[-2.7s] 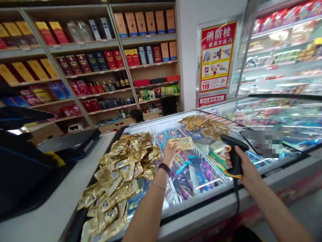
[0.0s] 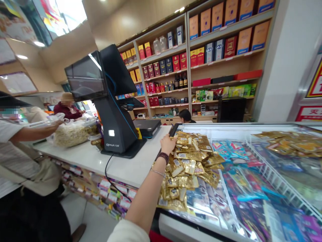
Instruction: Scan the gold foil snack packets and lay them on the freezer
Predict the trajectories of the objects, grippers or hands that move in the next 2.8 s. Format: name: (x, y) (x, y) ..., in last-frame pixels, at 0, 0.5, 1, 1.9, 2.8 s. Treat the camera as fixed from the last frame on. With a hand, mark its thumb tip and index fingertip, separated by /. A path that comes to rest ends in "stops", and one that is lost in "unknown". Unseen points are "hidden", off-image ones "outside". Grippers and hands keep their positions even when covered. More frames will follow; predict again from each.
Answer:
gold foil snack packet: hidden hidden hidden outside (252, 149)
left hand: (175, 137)/(171, 135) (179, 134)/(178, 133) (245, 136)/(245, 133) outside/(320, 165) (243, 151)/(237, 143)

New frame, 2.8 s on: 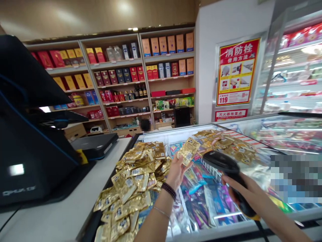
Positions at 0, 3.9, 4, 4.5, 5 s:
black and yellow barcode scanner: (229, 173) (282, 184) stops
gold foil snack packet: (189, 151) (143, 183) stops
gold foil snack packet: hidden hidden hidden (224, 143) (230, 130)
left hand: (184, 153)/(182, 147) (217, 147)/(211, 142) (215, 147)/(209, 145) (229, 154)/(226, 152) (232, 131)/(229, 130)
right hand: (219, 174)/(226, 185) (279, 171)/(269, 177) (280, 171)/(270, 177) (279, 171)/(269, 177) (273, 171)/(268, 176)

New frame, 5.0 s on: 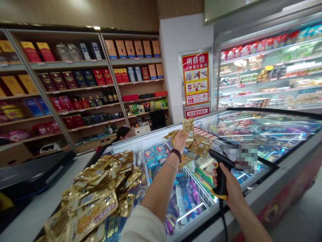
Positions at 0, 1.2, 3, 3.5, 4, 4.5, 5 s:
black and yellow barcode scanner: (221, 171) (176, 181) hidden (204, 177) (221, 176) stops
gold foil snack packet: (188, 130) hidden (94, 213) (89, 210) (84, 207) stops
gold foil snack packet: hidden hidden hidden hidden hidden (188, 139) (183, 146)
right hand: (215, 162)/(215, 166) (171, 196)/(183, 199) unknown

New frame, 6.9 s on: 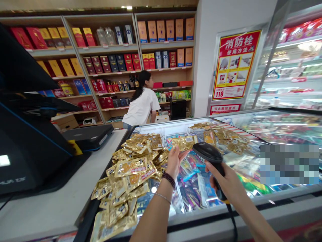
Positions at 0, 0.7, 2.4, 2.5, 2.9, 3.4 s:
black and yellow barcode scanner: (212, 163) (212, 162) hidden hidden (275, 173) (272, 172)
gold foil snack packet: (184, 143) (184, 143) (170, 145) stops
left hand: (180, 142)/(176, 149) (180, 143)/(177, 149) (162, 127)/(161, 128) (166, 127)/(164, 126) (215, 159)/(212, 150) (215, 154)/(214, 155)

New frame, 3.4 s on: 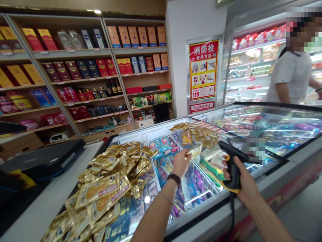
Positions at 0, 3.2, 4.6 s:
black and yellow barcode scanner: (233, 163) (231, 162) (225, 164)
left hand: (191, 153)/(191, 154) (145, 134)/(148, 133) (181, 140)/(181, 142)
right hand: (231, 156)/(225, 158) (229, 155)/(224, 157) (219, 154)/(218, 159)

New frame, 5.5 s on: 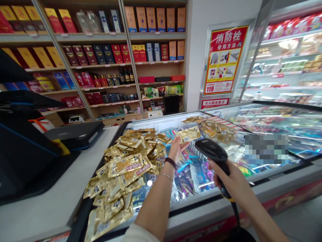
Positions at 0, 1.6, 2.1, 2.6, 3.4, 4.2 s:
black and yellow barcode scanner: (215, 158) hidden hidden (256, 154) (249, 155) (226, 156)
gold foil snack packet: (189, 134) (134, 130) hidden hidden hidden hidden
gold foil snack packet: hidden hidden hidden hidden (213, 135) (196, 131)
left hand: (181, 133)/(181, 135) (134, 125)/(137, 122) (138, 126)/(139, 128) (199, 126)/(198, 125) (220, 133)/(217, 136) (184, 129)/(187, 130)

